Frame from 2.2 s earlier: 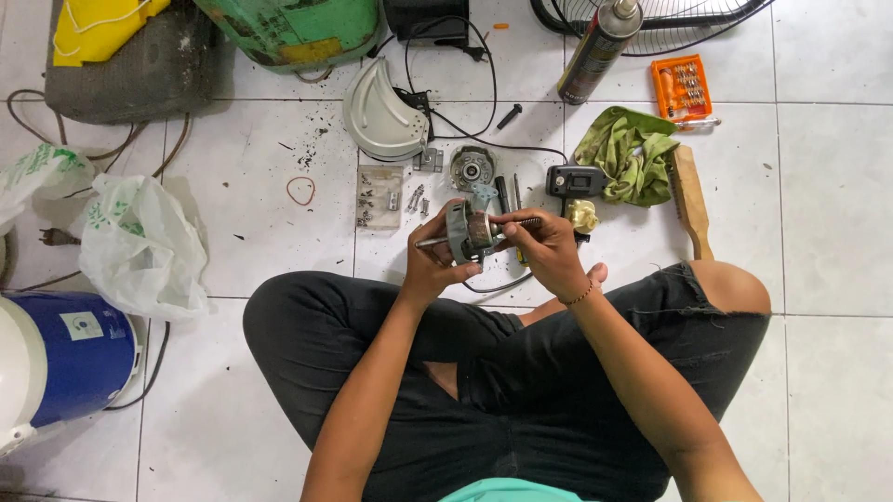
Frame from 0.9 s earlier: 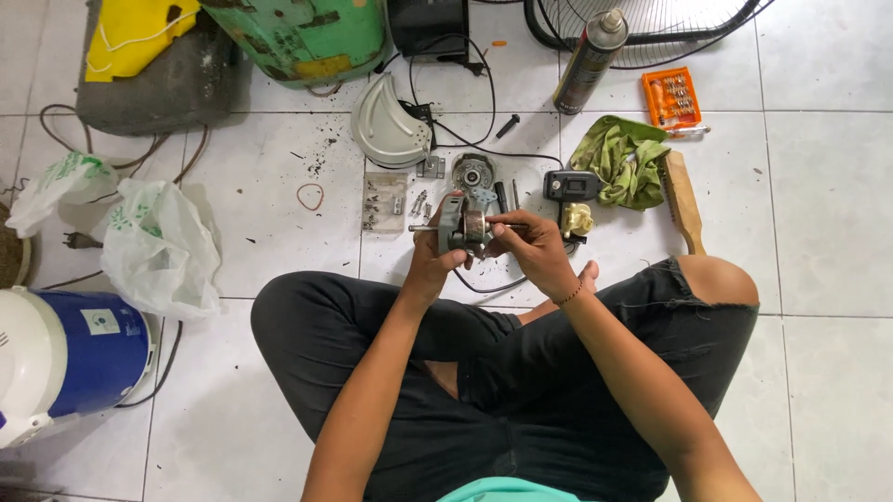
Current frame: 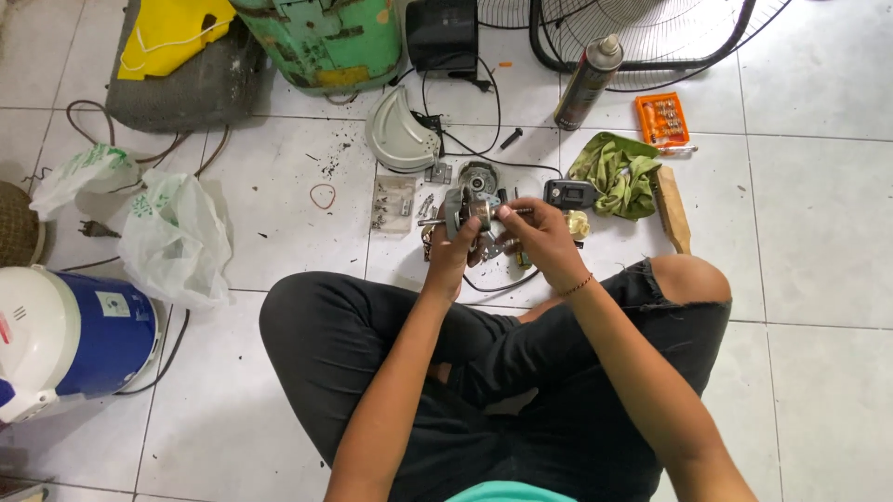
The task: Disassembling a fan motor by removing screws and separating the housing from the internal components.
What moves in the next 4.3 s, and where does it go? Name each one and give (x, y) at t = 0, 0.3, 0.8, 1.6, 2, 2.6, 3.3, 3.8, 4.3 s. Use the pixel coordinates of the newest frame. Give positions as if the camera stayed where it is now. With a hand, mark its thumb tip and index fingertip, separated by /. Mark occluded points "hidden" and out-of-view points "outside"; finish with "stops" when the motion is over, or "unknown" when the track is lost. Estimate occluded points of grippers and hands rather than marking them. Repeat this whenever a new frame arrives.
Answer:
motor rotor with shaft and grey end housing: (467, 213) (476, 218) (475, 233) (474, 239) (473, 238) (471, 239) (458, 235) stops
left hand: (472, 221)/(472, 209) (456, 217)/(478, 212) (462, 232)/(472, 208) (460, 231)/(475, 214) (457, 231)/(467, 217) (458, 231)/(467, 217) (446, 225)/(454, 214) (460, 229)/(454, 216) (460, 229)/(456, 216)
right hand: (503, 211)/(502, 214) (513, 217)/(506, 229) (491, 254)/(492, 219) (485, 256)/(490, 219) (480, 256)/(485, 220) (482, 258)/(484, 220) (498, 240)/(493, 226) (498, 238)/(491, 231) (498, 239)/(492, 235)

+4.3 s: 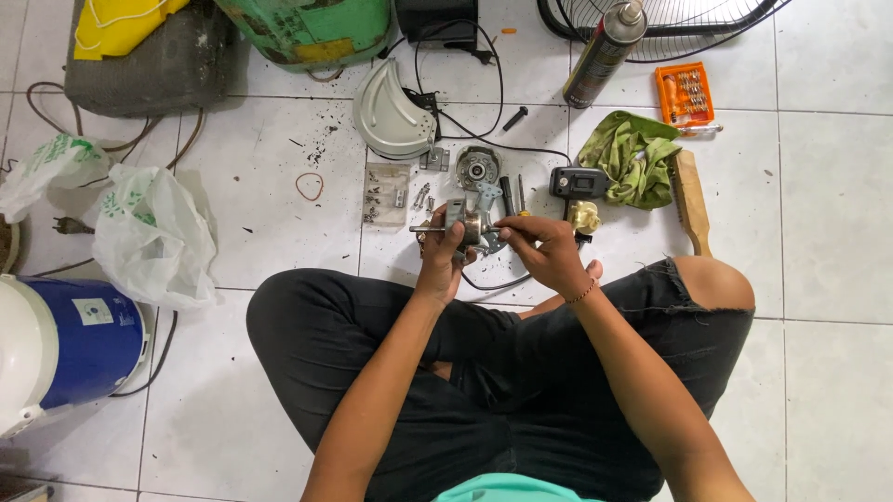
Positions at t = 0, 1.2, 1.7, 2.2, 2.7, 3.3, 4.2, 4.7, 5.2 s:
motor rotor with shaft and grey end housing: (465, 227) (468, 230) (469, 230) (400, 207) (377, 192) (386, 201) (385, 197) (393, 204) (438, 210)
left hand: (462, 218)/(459, 203) (482, 237)/(466, 209) (453, 232)/(462, 210) (352, 191)/(396, 193) (349, 184)/(374, 180) (344, 186)/(377, 177) (349, 192)/(377, 182) (348, 193)/(394, 176) (407, 208)/(424, 193)
right hand: (505, 230)/(498, 225) (496, 231)/(495, 228) (497, 230)/(495, 230) (534, 199)/(530, 220) (537, 211)/(535, 204) (454, 276)/(457, 208) (437, 269)/(444, 214) (450, 270)/(445, 210) (462, 245)/(463, 216)

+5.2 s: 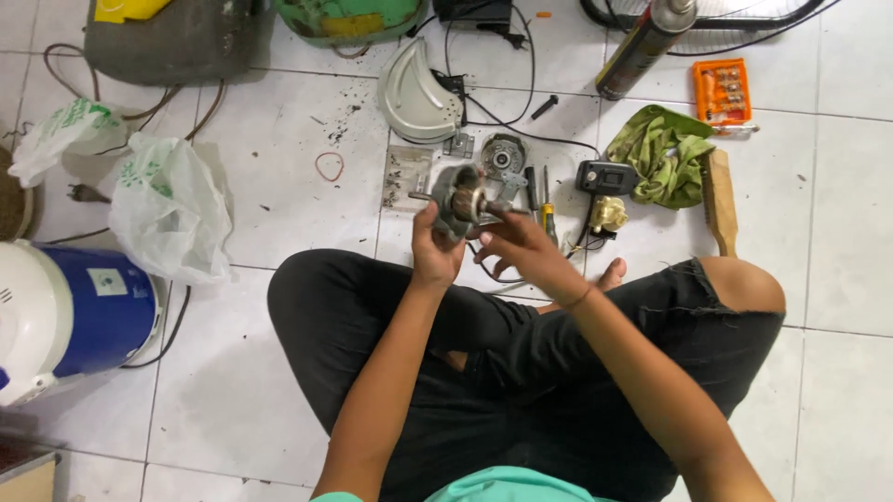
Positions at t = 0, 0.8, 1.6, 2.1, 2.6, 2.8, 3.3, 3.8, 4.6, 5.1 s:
motor rotor with shaft and grey end housing: (460, 201) (514, 245) (471, 203) (414, 190) (411, 192) (431, 198) (465, 222) (461, 224) (481, 226) (476, 223)
motor stator with copper windings: (453, 231) (453, 231) (456, 230) (457, 230) (507, 202) (539, 202) (507, 234) (491, 226) (519, 229) (515, 227)
left hand: (430, 197)/(447, 183) (502, 269)/(523, 209) (455, 194)/(459, 183) (376, 180)/(412, 171) (376, 171)/(416, 178) (399, 173)/(435, 186) (440, 179)/(480, 200) (441, 189)/(481, 202) (468, 214)/(490, 200) (454, 208)/(478, 194)
right hand: (483, 238)/(483, 208) (541, 214)/(556, 204) (497, 231)/(487, 222) (452, 259)/(463, 203) (494, 221)/(511, 172) (521, 226)/(552, 179) (511, 246)/(503, 237) (494, 300)/(495, 216) (518, 229)/(521, 188) (492, 268)/(520, 197)

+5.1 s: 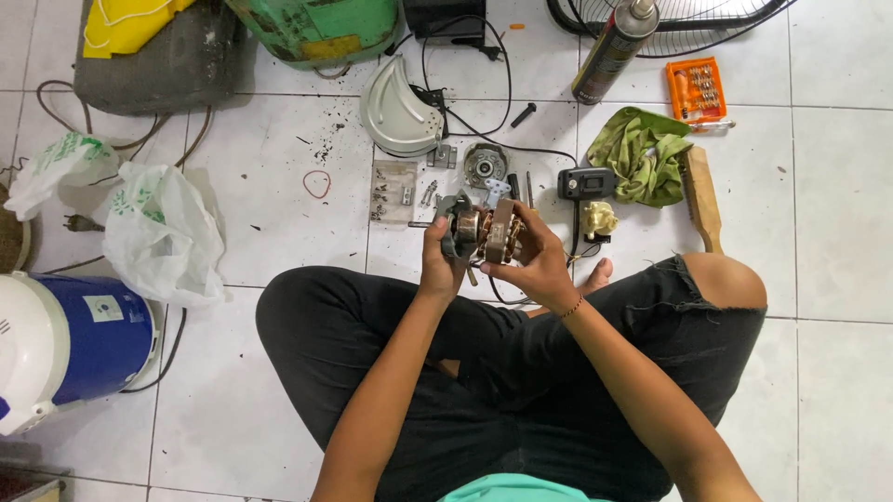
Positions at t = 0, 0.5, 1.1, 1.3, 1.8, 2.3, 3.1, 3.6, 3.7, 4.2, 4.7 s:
motor stator with copper windings: (501, 231) (501, 232) (503, 234) (501, 236) (498, 238) (491, 240) (485, 237) (483, 234) (484, 234) (483, 239) (480, 243)
left hand: (441, 216)/(464, 201) (466, 220)/(472, 208) (476, 222)/(479, 211) (476, 222)/(478, 213) (463, 221)/(479, 212) (448, 209)/(458, 207) (445, 225)/(462, 207) (448, 215)/(468, 212) (450, 217)/(469, 215) (457, 223)/(467, 218) (453, 226)/(464, 223)
right hand: (480, 273)/(505, 203) (483, 272)/(506, 204) (486, 273)/(510, 204) (487, 276)/(509, 206) (483, 278)/(505, 208) (481, 284)/(499, 210) (477, 278)/(493, 212) (472, 274)/(491, 214) stops

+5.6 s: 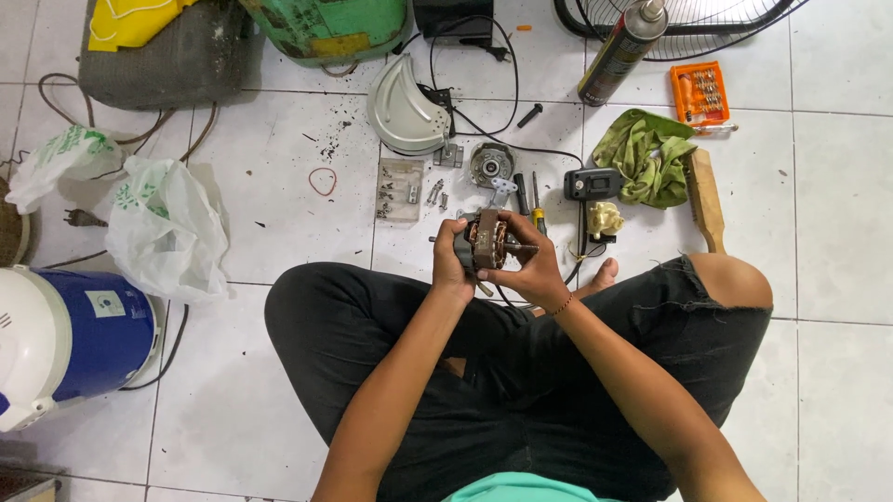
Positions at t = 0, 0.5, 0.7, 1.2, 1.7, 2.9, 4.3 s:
motor rotor with shaft and grey end housing: (467, 241) (466, 244) (468, 244) (466, 246) (467, 241) (479, 238) (502, 235)
left hand: (460, 219)/(473, 220) (462, 220)/(470, 226) (465, 223)/(471, 221) (469, 219)/(475, 222) (451, 216)/(472, 218) (467, 233)/(479, 210) (488, 234)/(488, 218)
right hand: (476, 277)/(495, 217) (475, 280)/(494, 219) (473, 283)/(492, 218) (471, 283)/(491, 217) (475, 282)/(495, 213) (484, 279)/(504, 213) (519, 222)/(508, 207)

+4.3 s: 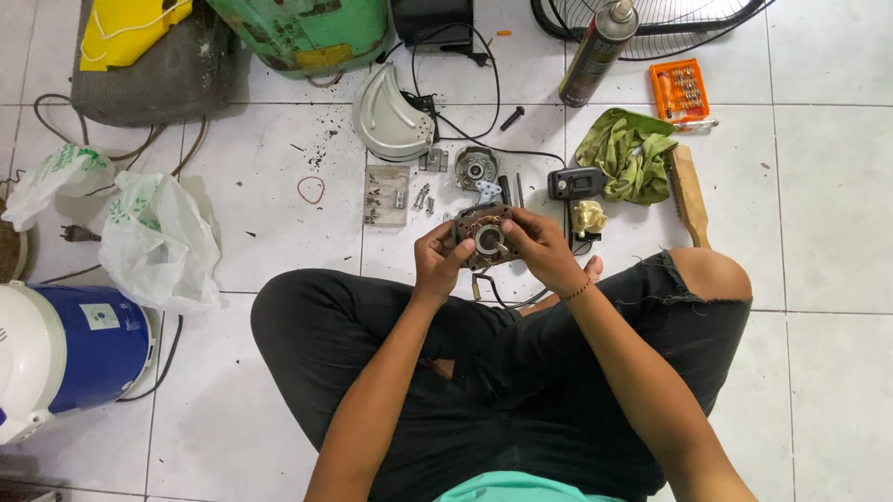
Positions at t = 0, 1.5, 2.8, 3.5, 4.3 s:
motor rotor with shaft and grey end housing: (486, 240) (469, 222) (419, 206) (449, 226) hidden
motor stator with copper windings: (486, 234) (472, 226) (429, 206) (448, 228) (451, 243)
round grey metal motor end cap: (476, 167) (476, 167) (475, 168) (513, 196) (468, 227)
left hand: (472, 240)/(472, 224) (454, 227)/(468, 212) (429, 221)/(400, 183) (435, 210)/(439, 203) (434, 207)/(453, 214)
right hand: (501, 226)/(490, 212) (534, 186)/(494, 191) (487, 164)/(496, 158) (514, 217)/(527, 182) (467, 247)/(455, 213)

